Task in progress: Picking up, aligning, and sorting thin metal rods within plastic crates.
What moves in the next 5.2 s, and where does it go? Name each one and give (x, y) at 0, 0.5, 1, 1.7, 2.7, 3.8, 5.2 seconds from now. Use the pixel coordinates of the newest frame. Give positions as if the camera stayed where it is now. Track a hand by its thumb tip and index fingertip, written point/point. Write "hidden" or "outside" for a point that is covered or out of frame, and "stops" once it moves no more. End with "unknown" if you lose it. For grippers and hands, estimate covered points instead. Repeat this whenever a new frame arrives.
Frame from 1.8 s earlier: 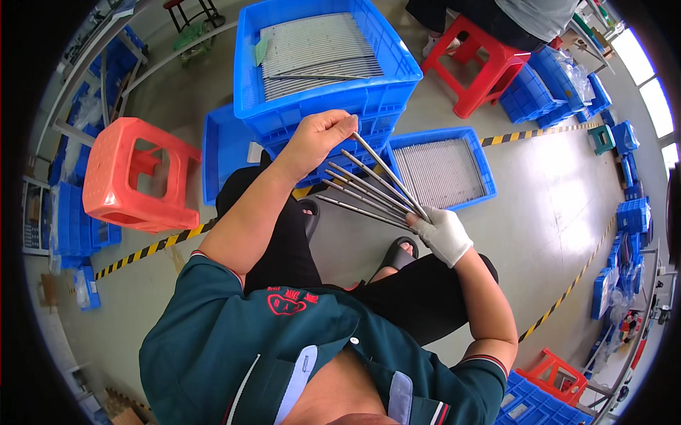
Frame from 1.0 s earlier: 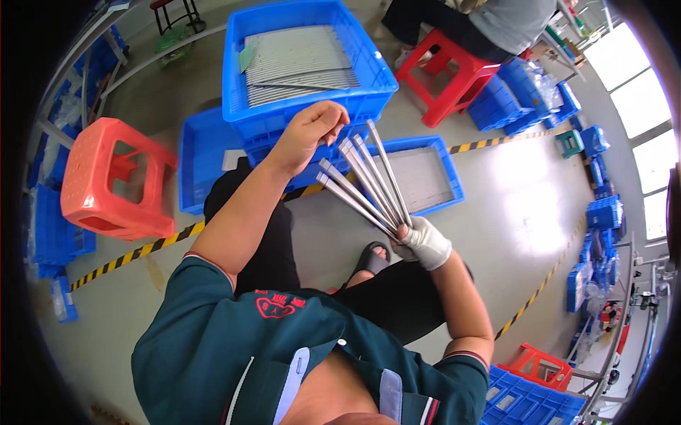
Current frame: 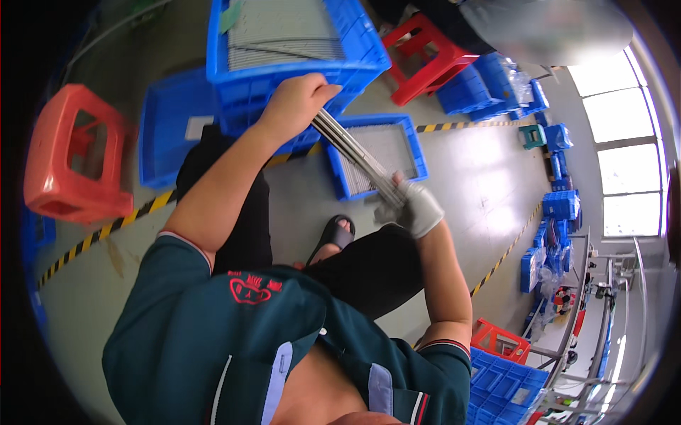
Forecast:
bundle of thin metal rods: (354, 152) (328, 173) (381, 130) (376, 131) (368, 133) (350, 147) (345, 148)
left hand: (335, 82)/(317, 98) (353, 109)/(339, 114) (306, 79)/(311, 99) (321, 95)/(321, 102) (317, 88)/(318, 102) (314, 88)/(316, 107) (311, 89)/(310, 103)
right hand: (401, 168)/(382, 187) (331, 216)/(325, 231) (386, 167)/(385, 174) (383, 173)/(382, 173) (381, 170)/(388, 172) (371, 181)/(366, 195) (368, 183)/(370, 191)

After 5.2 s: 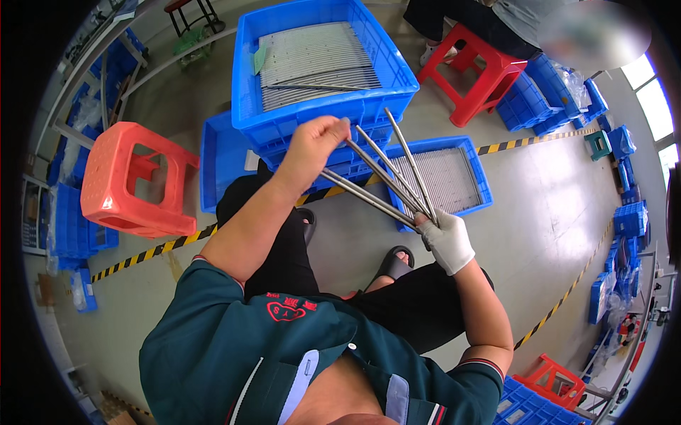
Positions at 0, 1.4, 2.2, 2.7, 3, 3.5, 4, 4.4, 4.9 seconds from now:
bundle of thin metal rods: (390, 181) (371, 199) (395, 185) (427, 178) (461, 172) (463, 175) (468, 175) hidden hidden
small metal ring gauge: hidden hidden (352, 126) (361, 146) (366, 157) (374, 173) (376, 176) (378, 180) hidden
left hand: (346, 123)/(350, 136) (352, 124)/(356, 141) (344, 116)/(367, 123) (388, 148)/(394, 158) (370, 159)/(373, 174) (373, 165)/(375, 179) (375, 169)/(378, 184) (377, 174)/(380, 188) (392, 195)/(391, 209)
right hand: (418, 216)/(422, 223) (405, 231)/(412, 238) (423, 231)/(437, 222) (416, 178)/(422, 172) (449, 163)/(457, 165) (457, 172)/(468, 171) (465, 179)/(468, 180) (466, 184)/(468, 185) (476, 147)/(482, 143)

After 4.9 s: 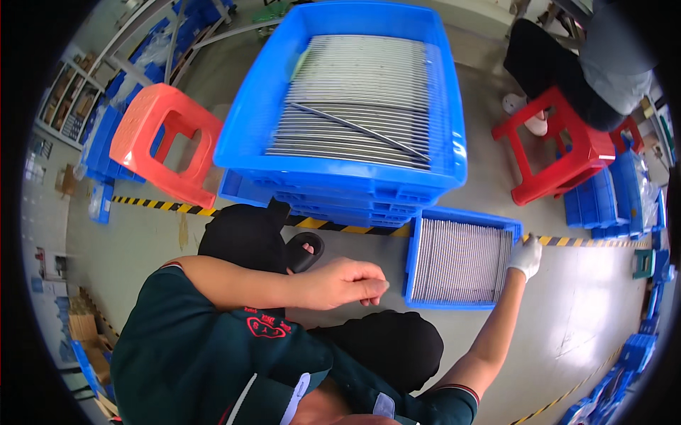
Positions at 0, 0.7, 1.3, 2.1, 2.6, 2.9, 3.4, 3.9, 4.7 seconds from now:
bundle of thin metal rods: hidden (359, 123) (370, 109) (422, 83) (461, 124) (519, 205) (447, 244) (408, 259) (417, 261)
left hand: (383, 286)/(379, 297) (387, 321)/(382, 320) (394, 308)/(386, 314) (415, 308)/(408, 315) (426, 286)/(416, 293) (412, 265)/(402, 278) (333, 177)/(341, 206) (336, 184)/(350, 206) (346, 183)/(351, 198)
right hand: (522, 237)/(531, 234) (406, 138)/(391, 109) (408, 94)/(407, 93) (447, 40)/(456, 43) (490, 153)/(521, 154) (497, 272)/(492, 280) (438, 301)/(443, 298) (421, 310)/(429, 307) (422, 319)/(429, 319)

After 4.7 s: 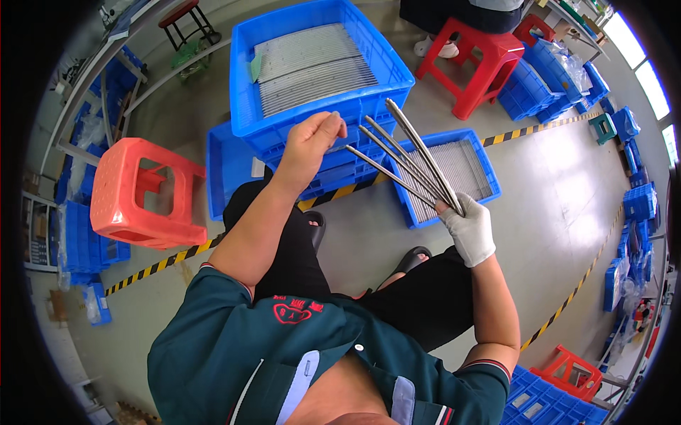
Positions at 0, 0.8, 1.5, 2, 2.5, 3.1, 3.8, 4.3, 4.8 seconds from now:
bundle of thin metal rods: (410, 165) (400, 172) (398, 173) (386, 189) (382, 189) (381, 193) (376, 198) (377, 200) (370, 207)
left hand: (338, 121)/(344, 135) (341, 122)/(345, 136) (351, 124)/(353, 140) (346, 120)/(355, 135) (346, 131)/(348, 148) (338, 125)/(344, 137) (345, 135)/(346, 145) (344, 125)/(343, 141) (349, 135)/(349, 148)
right hand: (438, 203)/(443, 206) (427, 207)/(432, 214) (431, 208)/(447, 215) (426, 213)/(424, 234) (423, 215)/(419, 233) (420, 220)/(417, 242) (415, 226)/(416, 250) (413, 228)/(414, 240) (407, 229)/(408, 252)

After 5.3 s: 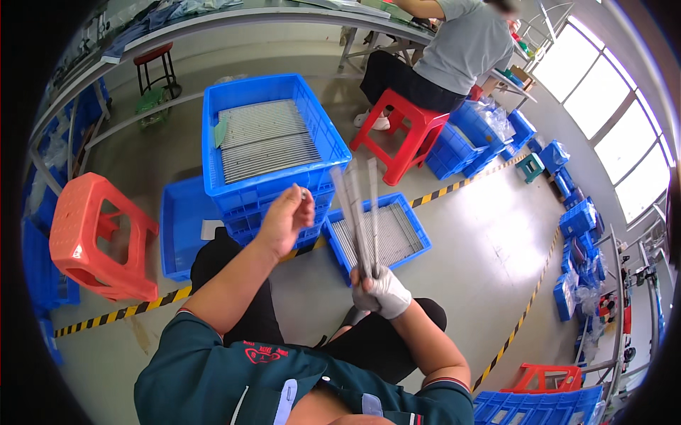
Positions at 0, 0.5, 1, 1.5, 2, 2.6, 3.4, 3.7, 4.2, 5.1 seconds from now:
bundle of thin metal rods: (360, 223) (380, 192) (373, 230) (327, 277) (325, 244) (345, 218) (350, 227) (348, 228) (348, 222) (337, 231)
left hand: (296, 185)/(307, 200) (338, 216)/(357, 222) (337, 232)/(345, 248) (316, 202)/(305, 216) (298, 187)/(299, 194) (283, 188)/(292, 205) (298, 201)/(302, 210) (298, 197)/(302, 205) stops
right hand: (363, 284)/(351, 286) (348, 202)/(357, 202) (430, 172)/(423, 178) (364, 303)/(350, 321) (357, 277)/(361, 285) (372, 248)/(377, 253) (370, 261)/(372, 269) (373, 260)/(378, 263) (376, 252)/(387, 257) (369, 259)/(368, 262)

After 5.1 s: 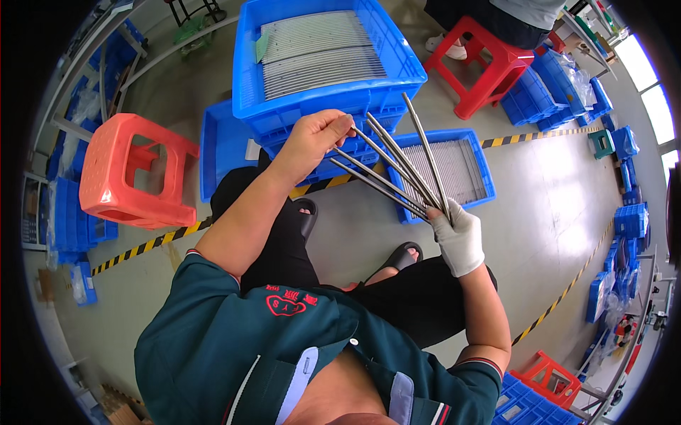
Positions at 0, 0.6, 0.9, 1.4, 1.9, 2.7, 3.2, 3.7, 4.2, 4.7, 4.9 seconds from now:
bundle of thin metal rods: (398, 169) (398, 175) (389, 181) (385, 187) (385, 184) (371, 212) (395, 185) (421, 177) (458, 168) (466, 173) (468, 172)
small metal ring gauge: hidden hidden hidden hidden hidden hidden (345, 113) (355, 140) (364, 161) (368, 164) (371, 168)
left hand: (349, 119)/(355, 129) (352, 114)/(353, 131) (355, 122)/(361, 134) (355, 131)/(353, 146) (355, 129)/(353, 139) (361, 130)/(359, 141) (339, 106)/(353, 122) (399, 136)/(409, 148) (366, 156)/(367, 170) (369, 158)/(368, 174) (371, 159)/(371, 175)
right hand: (429, 209)/(428, 211) (430, 210)/(429, 211) (419, 213)/(421, 226) (419, 216)/(420, 228) (418, 221)/(423, 228) (410, 232)/(405, 238) (419, 230)/(427, 236) (395, 182)/(412, 175) (448, 157)/(456, 164) (448, 169)/(463, 165) (453, 174)/(465, 169)

